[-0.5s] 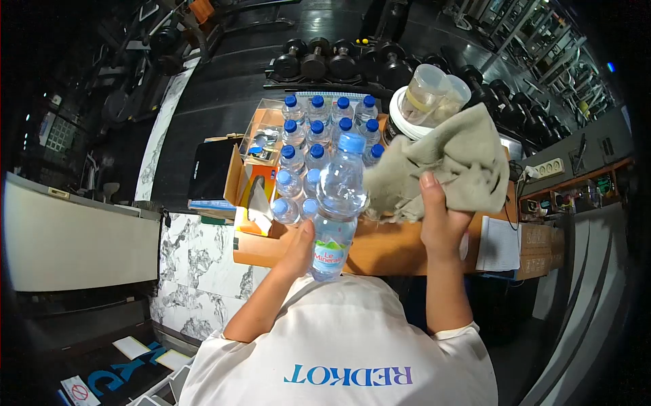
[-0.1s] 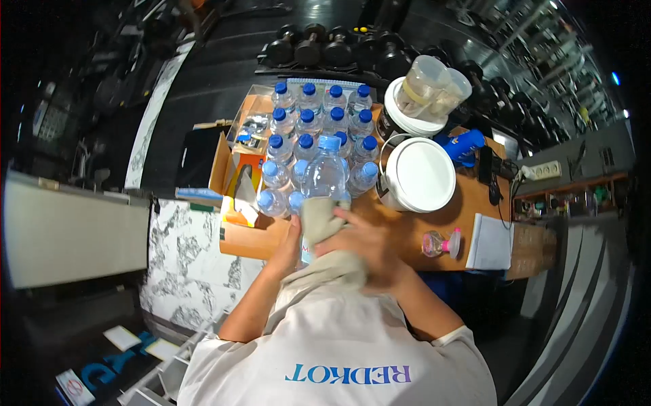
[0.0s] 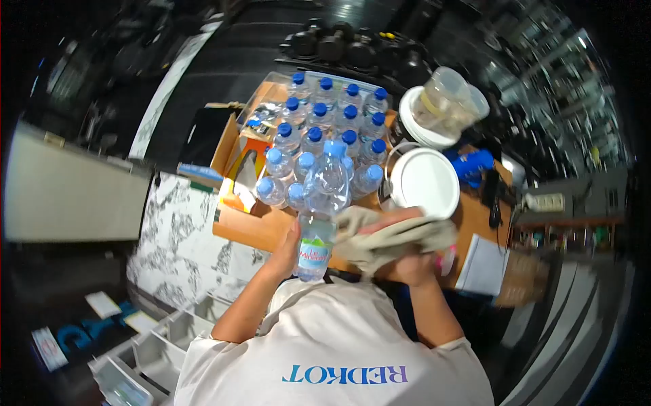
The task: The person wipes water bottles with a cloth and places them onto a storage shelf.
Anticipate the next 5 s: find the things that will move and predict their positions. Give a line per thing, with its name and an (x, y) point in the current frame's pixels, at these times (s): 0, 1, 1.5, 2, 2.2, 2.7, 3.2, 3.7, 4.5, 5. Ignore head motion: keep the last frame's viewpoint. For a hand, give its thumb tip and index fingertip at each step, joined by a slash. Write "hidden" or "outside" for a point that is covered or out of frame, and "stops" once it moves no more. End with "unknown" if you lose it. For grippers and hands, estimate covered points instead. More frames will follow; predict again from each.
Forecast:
clear water bottle with light blue cap: (323, 210) (293, 315) (303, 323) (306, 321) (306, 325) (309, 328) (315, 326) (314, 330) (297, 340) (282, 343)
grey-green cloth: (392, 238) (321, 267) (315, 335) (306, 342) (325, 318) (310, 343) (321, 270) (332, 289) (325, 290) (305, 376)
left hand: (292, 215)/(321, 219) (282, 339)/(297, 313) (293, 344)/(303, 325) (307, 343)/(311, 321) (300, 345)/(312, 324) (301, 351)/(310, 322) (308, 346)/(324, 322) (304, 350)/(319, 324) (292, 361)/(303, 334) (293, 364)/(295, 344)
right hand: (402, 241)/(380, 216) (366, 243)/(316, 234) (343, 342)/(324, 343) (334, 352)/(311, 358) (339, 322)/(325, 321) (339, 343)/(314, 354) (334, 297)/(314, 283) (344, 286)/(331, 279) (325, 287)/(313, 271) (331, 374)/(306, 378)

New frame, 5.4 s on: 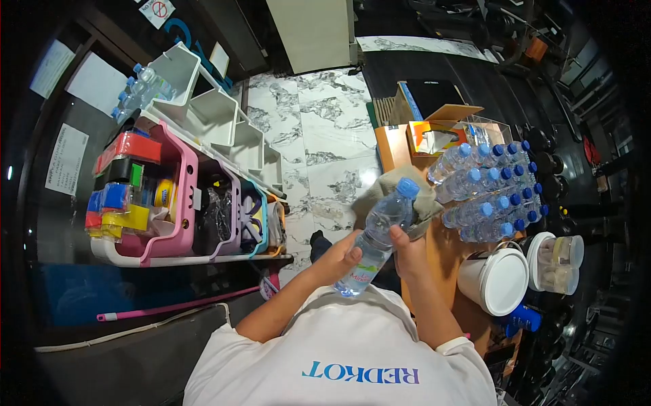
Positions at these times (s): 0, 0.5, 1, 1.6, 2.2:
clear water bottle with light blue cap: (377, 236) (397, 229) (384, 221) (417, 239) (374, 192)
grey-green cloth: (402, 198) (454, 191) (388, 230) (416, 202) (383, 242)
left hand: (354, 243)/(369, 232) (366, 261)/(400, 252) (362, 233)/(379, 226) (390, 259)/(394, 240) (344, 216)/(384, 213)
right hand: (397, 223)/(396, 202) (442, 208)/(447, 182) (376, 263)/(378, 250) (462, 217)/(431, 200) (374, 269)/(379, 253)

